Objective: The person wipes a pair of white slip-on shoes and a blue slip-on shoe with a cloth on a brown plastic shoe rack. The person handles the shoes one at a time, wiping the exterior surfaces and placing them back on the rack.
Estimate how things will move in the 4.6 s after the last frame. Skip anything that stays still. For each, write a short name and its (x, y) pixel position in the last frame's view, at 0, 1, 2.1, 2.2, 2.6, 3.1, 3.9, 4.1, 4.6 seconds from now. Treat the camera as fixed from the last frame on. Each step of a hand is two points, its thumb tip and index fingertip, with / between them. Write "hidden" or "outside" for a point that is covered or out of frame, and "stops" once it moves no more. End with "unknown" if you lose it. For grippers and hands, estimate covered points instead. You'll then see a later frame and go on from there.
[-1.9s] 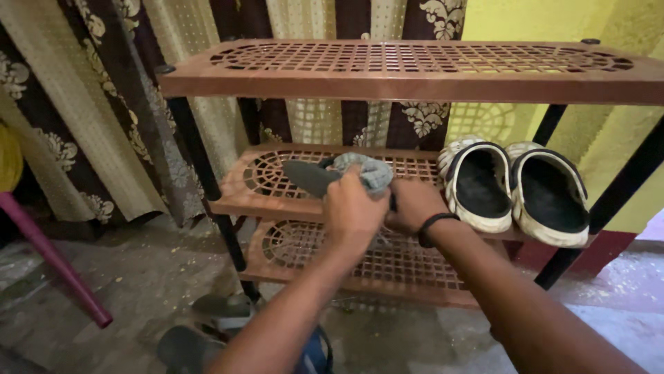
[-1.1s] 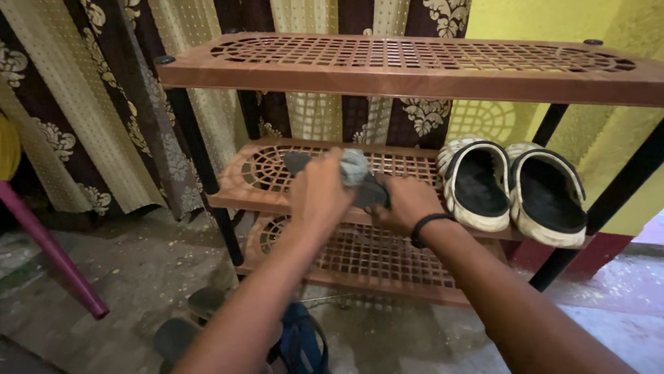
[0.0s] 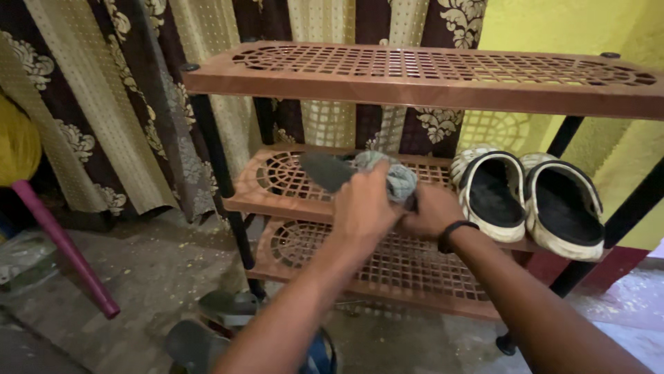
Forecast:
dark grey flip-flop: (351, 178) (360, 187) (349, 190) (348, 190) (348, 184) (357, 190) (355, 193) (342, 184) (349, 194)
grey-blue checked cloth: (392, 177) (367, 177) (328, 164) (331, 164) (371, 179) (348, 170) (339, 164) (377, 178) (333, 160)
left hand: (398, 199)/(388, 169) (375, 188)/(361, 167) (334, 175)/(318, 161) (340, 175)/(326, 161) (379, 193)/(373, 175) (361, 182)/(346, 165) (351, 175)/(335, 162) (385, 195)/(373, 170) (340, 176)/(322, 158)
right hand: (396, 216)/(410, 200) (391, 216)/(397, 203) (387, 220)/(402, 207) (387, 220)/(402, 209) (389, 216)/(397, 204) (387, 218)/(400, 207) (383, 218)/(394, 200) (386, 218)/(397, 205) (382, 219)/(391, 198)

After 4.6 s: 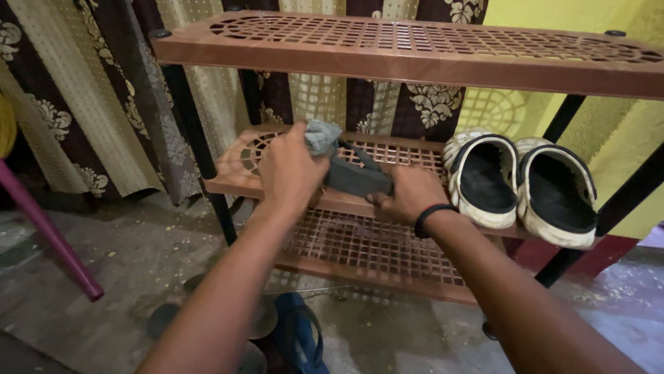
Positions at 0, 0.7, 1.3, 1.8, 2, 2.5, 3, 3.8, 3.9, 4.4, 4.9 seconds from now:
grey-blue checked cloth: (322, 137) (358, 161) (353, 159) (313, 138) (319, 142) (320, 155) (325, 153) (314, 149) stops
left hand: (329, 155)/(310, 134) (358, 178)/(353, 153) (357, 179)/(351, 152) (314, 154)/(297, 135) (326, 155)/(310, 138) (325, 167)/(311, 145) (329, 172)/(309, 144) (326, 154)/(312, 141) stops
right hand: (372, 201)/(383, 180) (376, 199)/(388, 183) (377, 200)/(389, 186) (373, 202)/(384, 181) (372, 203)/(383, 180) (358, 201)/(370, 181) (361, 202)/(371, 185) (358, 202)/(372, 185) (358, 201)/(371, 183) (357, 201)/(371, 184) (356, 197)/(376, 156)

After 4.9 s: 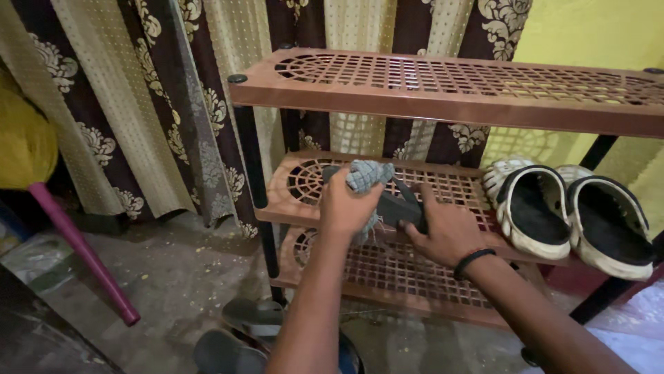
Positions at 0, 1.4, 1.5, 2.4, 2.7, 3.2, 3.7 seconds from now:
dark grey flip-flop: (386, 202) (350, 200) (348, 197) (344, 193) (338, 196) (356, 201) (344, 207)
grey-blue checked cloth: (367, 178) (326, 167) (346, 170) (361, 174) (370, 179) (342, 171) (316, 168)
left hand: (382, 184)/(366, 171) (333, 181)/(309, 164) (355, 187)/(336, 170) (360, 191)/(346, 175) (374, 197)/(358, 183) (350, 193)/(330, 172) (322, 180)/(303, 166)
right hand: (406, 227)/(424, 187) (379, 215)/(380, 181) (380, 216)/(381, 182) (381, 220)/(386, 187) (383, 222)/(390, 195) (383, 221)/(385, 185) (379, 225)/(379, 190)

